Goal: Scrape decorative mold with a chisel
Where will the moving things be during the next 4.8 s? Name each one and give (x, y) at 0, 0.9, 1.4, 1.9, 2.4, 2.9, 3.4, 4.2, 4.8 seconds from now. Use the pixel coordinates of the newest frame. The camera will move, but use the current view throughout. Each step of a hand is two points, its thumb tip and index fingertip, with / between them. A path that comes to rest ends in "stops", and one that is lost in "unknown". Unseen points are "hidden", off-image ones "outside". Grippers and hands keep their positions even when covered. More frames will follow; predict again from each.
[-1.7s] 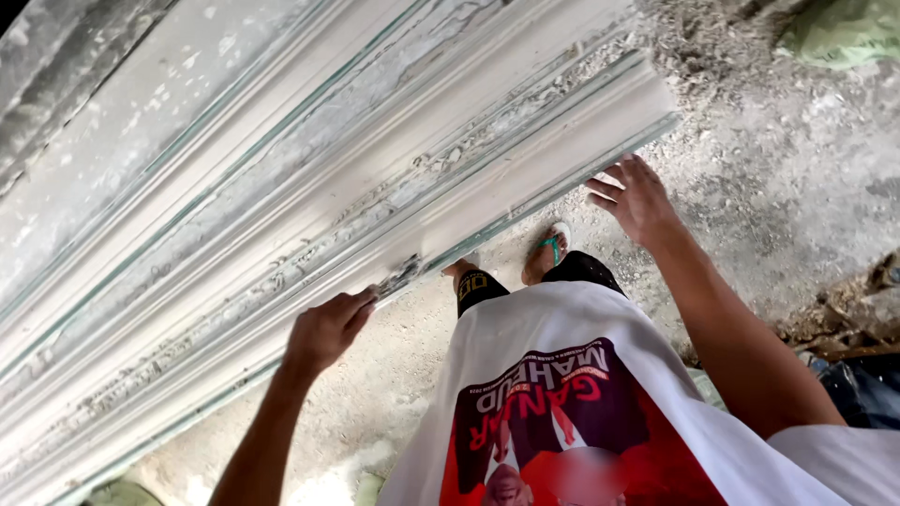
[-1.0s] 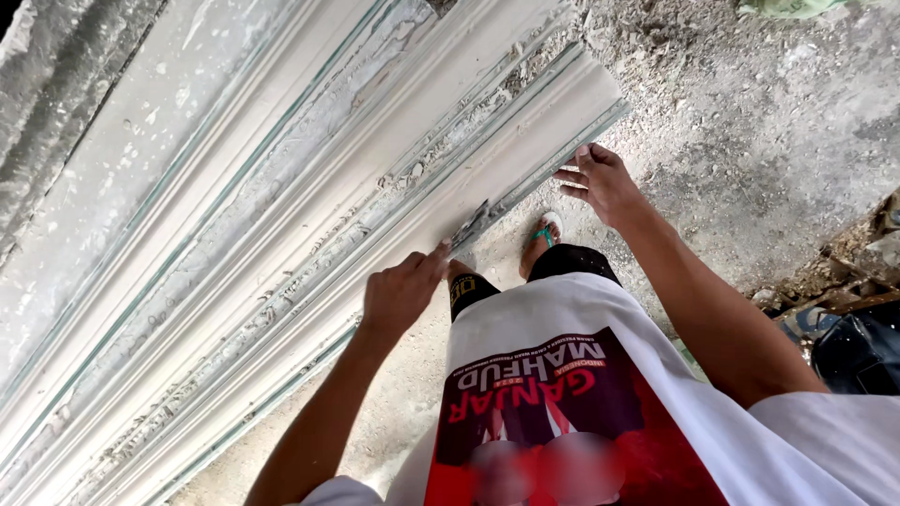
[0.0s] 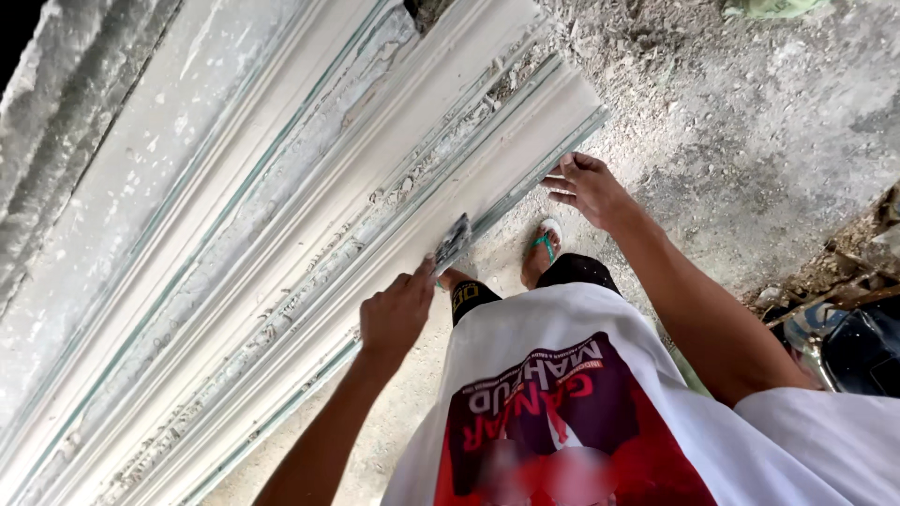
metal scraper chisel with purple handle: (437, 260) (566, 149) (597, 120) (546, 157) (554, 159) (603, 115) (444, 336) outside outside
left hand: (432, 283)/(431, 258) (546, 176)/(569, 157) (586, 145)/(606, 130) (533, 179)/(535, 157) (519, 203)/(547, 178) (589, 141)/(613, 131) (460, 354)/(448, 330) outside outside
right hand: (565, 154)/(553, 167) (595, 175)/(591, 166) (602, 179)/(603, 169) (698, 228)/(706, 201) (655, 190)/(652, 178) (591, 163)/(576, 155) (629, 217)/(615, 225) (383, 404)/(410, 398) outside

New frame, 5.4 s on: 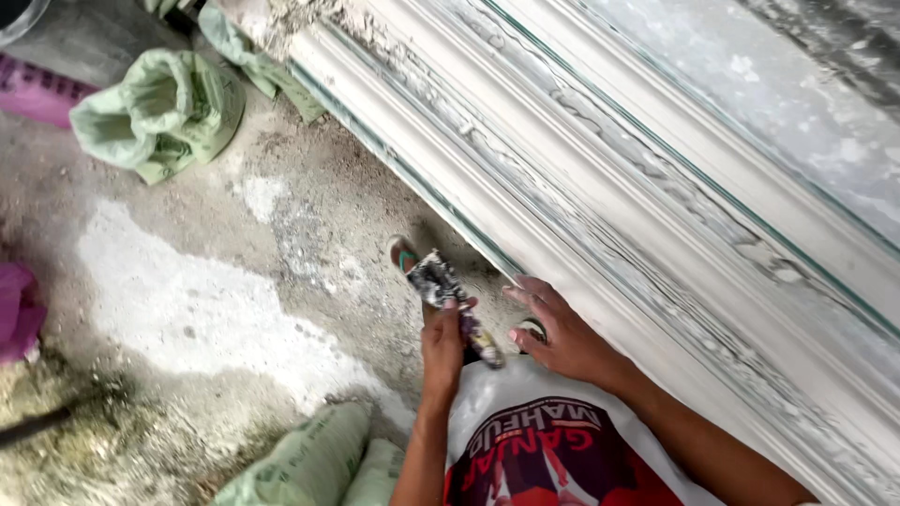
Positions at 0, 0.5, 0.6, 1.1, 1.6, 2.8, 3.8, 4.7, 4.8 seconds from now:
metal scraper chisel with purple handle: (454, 306) (442, 155) (444, 156) (510, 208) (349, 64) (342, 41) (353, 32) (483, 183) (494, 188)
left hand: (449, 296)/(475, 300) (400, 126)/(395, 107) (411, 141)/(413, 114) (492, 208)/(491, 206) (325, 56)/(337, 53) (325, 84)/(340, 72) (345, 43)/(353, 40) (501, 188)/(497, 195) (508, 196)/(504, 206)
right hand: (511, 335)/(505, 291) (437, 174)/(453, 158) (440, 173)/(458, 159) (508, 220)/(515, 209) (351, 79)/(349, 63) (333, 44)/(344, 55) (301, 70)/(332, 57) (513, 245)/(568, 313) (517, 242)/(577, 308)

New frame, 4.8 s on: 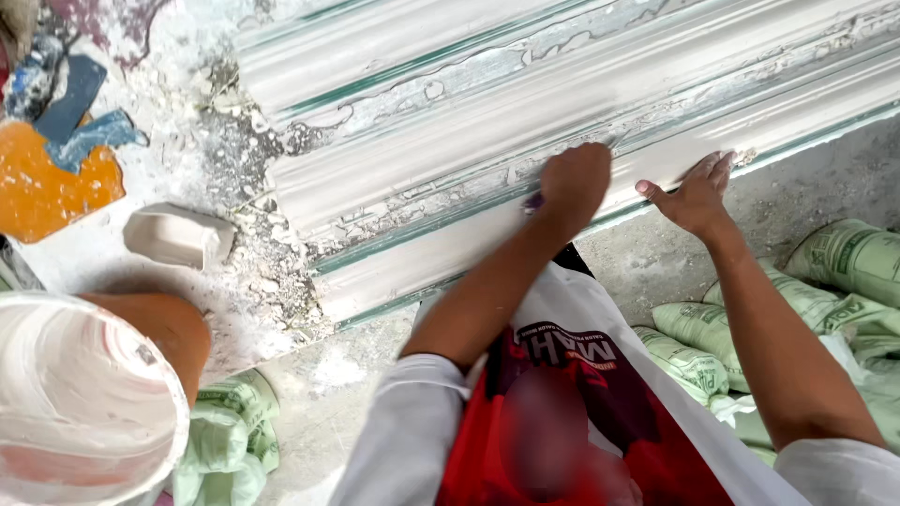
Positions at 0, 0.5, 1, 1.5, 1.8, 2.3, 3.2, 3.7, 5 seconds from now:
metal scraper chisel with purple handle: (570, 180) (382, 238) (624, 134) (490, 225) (644, 168) (508, 221) (506, 221) (485, 238) (663, 161)
left hand: (593, 171)/(597, 180) (397, 243)/(372, 256) (647, 126)/(634, 140) (485, 227)/(502, 204) (642, 174)/(651, 147) (496, 235)/(525, 203) (492, 238)/(529, 200) (484, 241)/(504, 215) (704, 127)/(661, 151)
right hand: (639, 186)/(718, 158) (637, 190)/(719, 157) (750, 184)/(747, 149) (830, 119)/outside (814, 120)/(899, 81) (822, 121)/outside (826, 122)/outside (820, 126)/outside (818, 125)/(897, 85)

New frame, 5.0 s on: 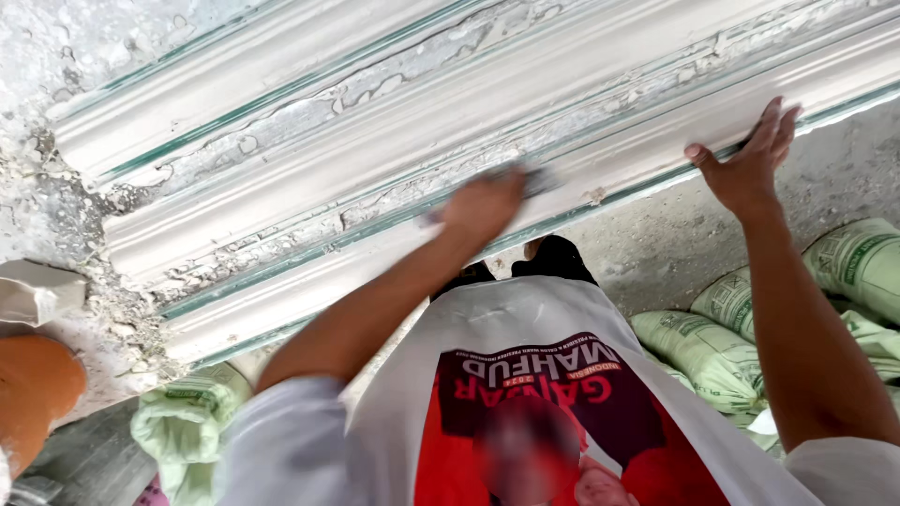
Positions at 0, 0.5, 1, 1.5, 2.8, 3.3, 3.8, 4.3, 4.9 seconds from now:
metal scraper chisel with purple handle: (495, 197) (438, 196) (616, 102) (642, 94) (577, 166) (839, 43) (735, 69) (700, 87) outside
left hand: (518, 164)/(508, 182) (449, 195)/(441, 196) (644, 91)/(620, 106) (650, 94)/(648, 95) (562, 184)/(606, 134) (846, 48)/(851, 41) (765, 53)/(722, 77) (739, 70)/(688, 88) outside
right hand: (686, 148)/(783, 97) (736, 155)/(776, 106) (861, 61)/outside (837, 78)/outside (848, 71)/outside outside outside outside outside

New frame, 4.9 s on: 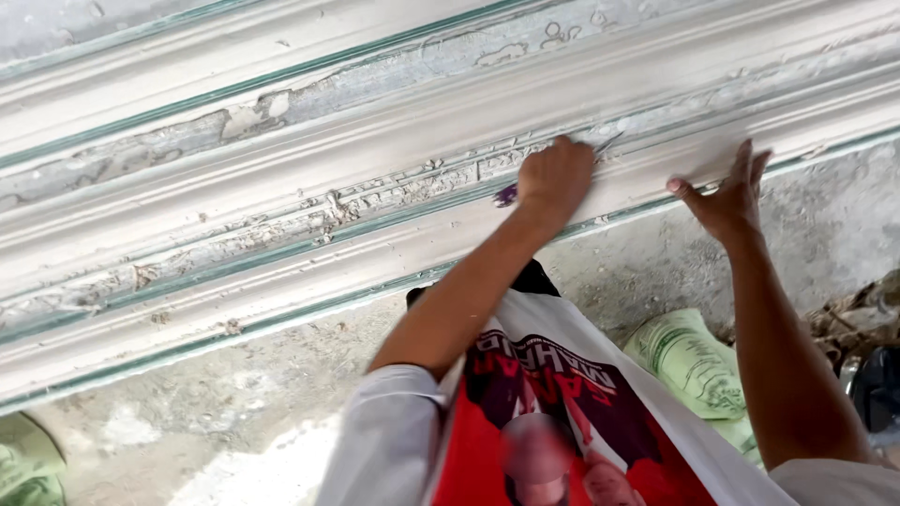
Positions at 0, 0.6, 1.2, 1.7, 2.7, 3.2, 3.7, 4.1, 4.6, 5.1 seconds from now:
metal scraper chisel with purple handle: (555, 171) (385, 246) (468, 219) (642, 164) (744, 123) (525, 182) (747, 116) (584, 189) (749, 127) (761, 122)
left hand: (568, 167)/(575, 166) (410, 249)/(399, 233) (472, 221)/(486, 211) (647, 160)/(653, 149) (768, 116)/(762, 112) (541, 180)/(516, 196) (775, 123)/(781, 110) (582, 198)/(593, 180) (770, 123)/(765, 117) (771, 122)/(773, 112)
right hand: (671, 181)/(754, 141) (671, 181)/(758, 140) (669, 183)/(769, 149) (701, 190)/(783, 150) (853, 126)/outside (850, 133)/outside (848, 134)/outside (849, 132)/outside (843, 131)/outside (854, 125)/outside

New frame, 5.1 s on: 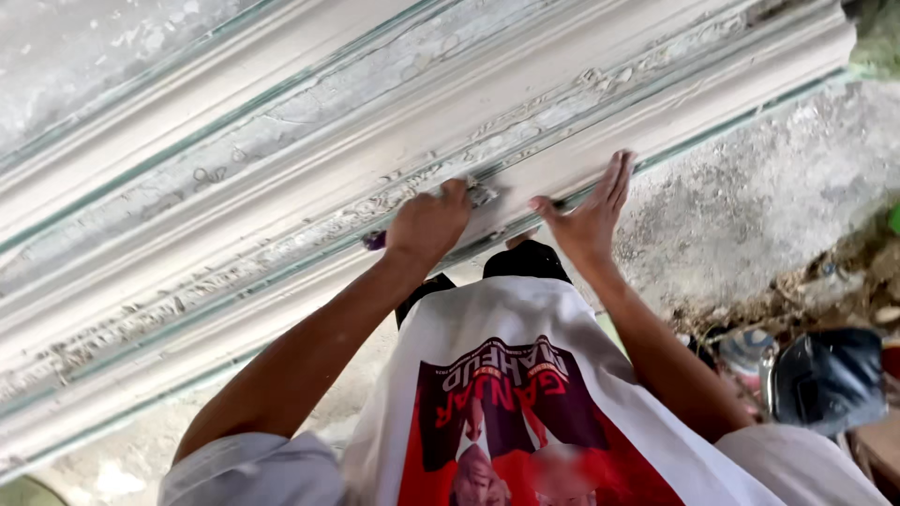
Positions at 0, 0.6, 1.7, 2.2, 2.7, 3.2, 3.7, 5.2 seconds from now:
metal scraper chisel with purple handle: (439, 214) (522, 175) (400, 215) (526, 153) (515, 159) (530, 146) (524, 172) (625, 126)
left hand: (448, 212)/(449, 202) (533, 181)/(525, 156) (416, 212)/(387, 240) (565, 136)/(546, 146) (546, 149)/(523, 151) (550, 135)/(530, 149) (534, 181)/(546, 148) (620, 142)/(642, 108)
right hand: (524, 205)/(616, 152) (770, 97)/(862, 52) (758, 101)/(850, 54) (760, 100)/(853, 49) (755, 102)/(843, 56) (760, 100)/(848, 58) (757, 103)/(844, 66) (753, 102)/(837, 60)

